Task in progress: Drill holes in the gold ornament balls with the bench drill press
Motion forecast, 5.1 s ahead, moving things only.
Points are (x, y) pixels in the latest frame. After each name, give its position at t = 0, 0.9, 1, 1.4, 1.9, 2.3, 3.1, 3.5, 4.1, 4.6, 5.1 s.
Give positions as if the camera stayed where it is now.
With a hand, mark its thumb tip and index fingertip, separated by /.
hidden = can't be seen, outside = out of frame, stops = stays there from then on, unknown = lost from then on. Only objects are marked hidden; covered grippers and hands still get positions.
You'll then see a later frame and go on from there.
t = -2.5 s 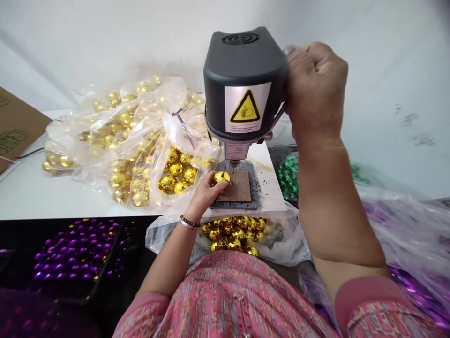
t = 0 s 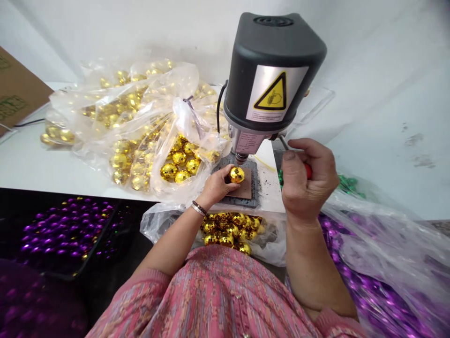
drill press lever with red knob: (290, 152) (302, 125) (301, 126) (299, 128) (298, 131) (300, 130) (303, 105) (301, 107) (302, 126) (292, 146) (288, 151)
gold ornament ball: (237, 175) (236, 177) (233, 180) (223, 220) hidden hidden hidden hidden hidden hidden hidden
gold ornament ball: hidden hidden hidden hidden hidden (209, 183) (226, 174) (233, 173) (236, 174) stops
left hand: (238, 185)/(238, 166) (236, 188)/(236, 171) (233, 191)/(234, 173) (217, 208)/(220, 187) (190, 182)/(187, 172) (213, 191)/(207, 170) (229, 181)/(222, 167) (234, 181)/(233, 166) (237, 184)/(238, 167) stops
right hand: (289, 154)/(286, 144) (330, 71)/(309, 86) (334, 61)/(312, 85) (333, 76)/(309, 88) (332, 87)/(309, 101) (332, 78)/(310, 101) (323, 27)/(321, 65) (329, 24)/(324, 64) (322, 82)/(311, 77) (292, 146)/(287, 133) (284, 158)/(284, 148)

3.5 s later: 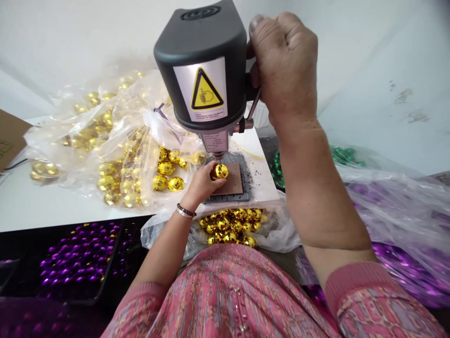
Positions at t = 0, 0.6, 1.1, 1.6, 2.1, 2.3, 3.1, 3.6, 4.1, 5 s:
drill press lever with red knob: (258, 96) (255, 116) (254, 138) (254, 143) (253, 148) (253, 138) (251, 129) (253, 128) (259, 101) (260, 94)
gold ornament ball: (176, 184) (176, 184) (176, 184) (176, 184) (176, 184) (176, 184) (163, 185) (175, 173) (209, 179) (223, 173)
left hand: (223, 179)/(220, 165) (227, 182)/(225, 164) (227, 183)/(225, 166) (227, 183)/(225, 166) (228, 183)/(225, 166) (228, 183)/(224, 164) (172, 180)/(173, 177) (164, 171)/(180, 166) (216, 184)/(210, 171) (228, 179)/(224, 167)
right hand: (256, 7)/(264, 49) (258, 69)/(248, 66) (254, 138)/(247, 126) (251, 151)/(250, 141) (252, 159)/(250, 155) (262, 134)/(258, 122) (264, 97)/(256, 105) (265, 101)/(255, 109) (253, 29)/(258, 59) (259, 17)/(255, 54)

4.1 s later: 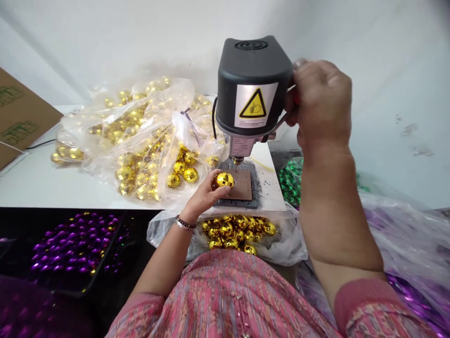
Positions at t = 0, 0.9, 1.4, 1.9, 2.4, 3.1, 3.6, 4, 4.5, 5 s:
drill press lever with red knob: (285, 116) (287, 111) (285, 128) (281, 150) (279, 154) (275, 155) (283, 132) (283, 135) (280, 137) (279, 137)
gold ornament ball: (224, 180) (235, 177) (236, 177) (236, 177) (237, 177) (237, 178) (231, 192) (225, 204) hidden hidden
left hand: (230, 186)/(224, 174) (240, 184)/(236, 172) (241, 185)/(239, 175) (241, 185)/(238, 174) (241, 184)/(238, 177) (242, 185)/(238, 173) (234, 203)/(231, 183) (229, 218)/(228, 195) (185, 177)/(184, 173) (199, 175)/(189, 164)
right hand: (291, 60)/(291, 83) (298, 51)/(289, 78) (300, 88)/(284, 100) (280, 151)/(285, 126) (280, 161)/(286, 139) (281, 164)/(280, 151) (304, 98)/(289, 105) (307, 105)/(294, 110) (305, 110)/(290, 115) (302, 113)/(287, 119)

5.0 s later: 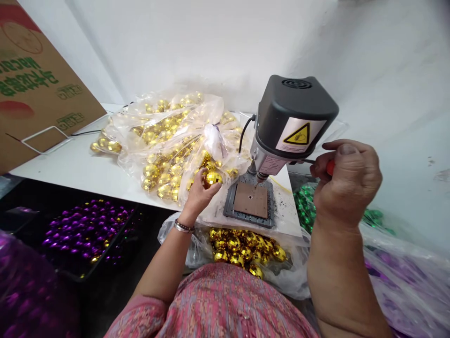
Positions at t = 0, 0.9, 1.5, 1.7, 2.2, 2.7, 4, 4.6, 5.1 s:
drill press lever with red knob: (314, 162) (321, 138) (318, 141) (321, 153) (312, 169) (308, 175) (317, 164) (315, 164) (320, 152)
gold ornament ball: (213, 178) (245, 190) (251, 192) (252, 192) (253, 193) (254, 194) hidden hidden hidden
gold ornament ball: hidden (195, 184) (195, 184) (195, 184) (195, 184) (195, 184) (195, 184) (204, 182) (244, 188)
left hand: (220, 183)/(211, 171) (249, 198)/(246, 184) (255, 202)/(253, 183) (256, 202)/(254, 185) (255, 203)/(254, 186) (256, 203)/(255, 188) (228, 207)/(230, 197) (209, 188)/(203, 177) (250, 195)/(243, 185)
right hand: (343, 145)/(324, 147) (345, 93)/(323, 111) (349, 94)/(320, 111) (351, 118)/(328, 118) (314, 169)/(311, 159) (309, 182)/(307, 173) (346, 143)/(325, 148) (342, 148)/(323, 153) (343, 112)/(329, 132)

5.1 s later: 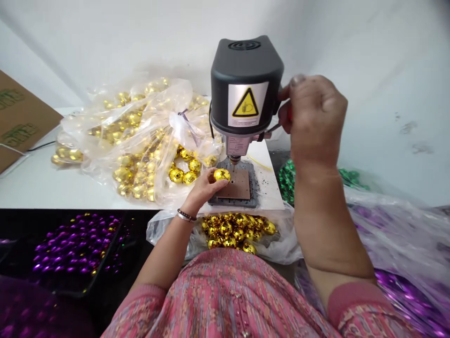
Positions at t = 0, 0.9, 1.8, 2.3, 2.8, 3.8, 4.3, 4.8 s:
drill press lever with red knob: (280, 124) (281, 111) (274, 148) (272, 151) (275, 144) (274, 142) (275, 138) (280, 112)
gold ornament ball: (221, 176) (234, 177) (235, 177) (235, 177) (234, 178) hidden hidden hidden
gold ornament ball: (190, 177) (190, 177) (190, 177) (190, 177) (190, 177) (194, 177) (200, 175) (222, 176)
left hand: (229, 181)/(223, 173) (238, 185)/(234, 170) (238, 186)/(235, 171) (238, 186)/(234, 170) (237, 188)/(234, 171) (196, 181)/(193, 172) (197, 175)/(202, 173) (227, 177)/(222, 170)
right hand: (294, 76)/(283, 100) (291, 53)/(279, 78) (271, 150)/(270, 137) (272, 157)/(271, 147) (283, 141)/(274, 136) (289, 129)/(277, 131) (290, 116)/(278, 126) (283, 51)/(281, 79)

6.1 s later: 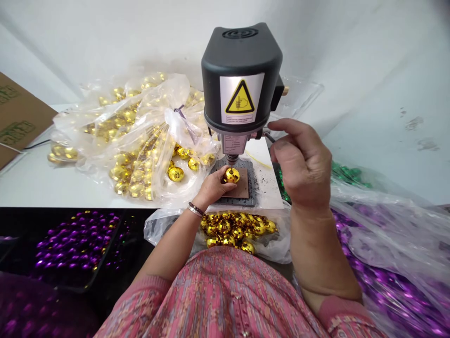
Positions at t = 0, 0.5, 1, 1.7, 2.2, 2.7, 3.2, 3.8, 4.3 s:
drill press lever with red knob: (276, 143) (270, 148) (269, 148) (274, 131) (274, 134) (272, 135) (271, 133) (278, 113) (281, 105)
gold ornament ball: (232, 176) (232, 176) (233, 176) (229, 183) (223, 247) hidden hidden hidden hidden
gold ornament ball: (176, 174) (176, 174) (176, 174) (176, 174) (176, 174) (176, 173) (194, 172) (212, 180) (224, 174)
left hand: (235, 185)/(233, 169) (235, 185)/(233, 169) (235, 185)/(231, 168) (230, 195)/(229, 177) (208, 193)/(208, 180) (182, 174)/(187, 173) (198, 172)/(196, 168) (210, 177)/(212, 167) (230, 177)/(225, 170)
right hand: (276, 141)/(266, 128) (270, 155)/(263, 145) (270, 161)/(263, 156) (297, 92)/(278, 106) (296, 100)/(280, 115) (296, 107)/(279, 120) (291, 113)/(274, 125) (291, 47)/(279, 85) (292, 33)/(278, 74)

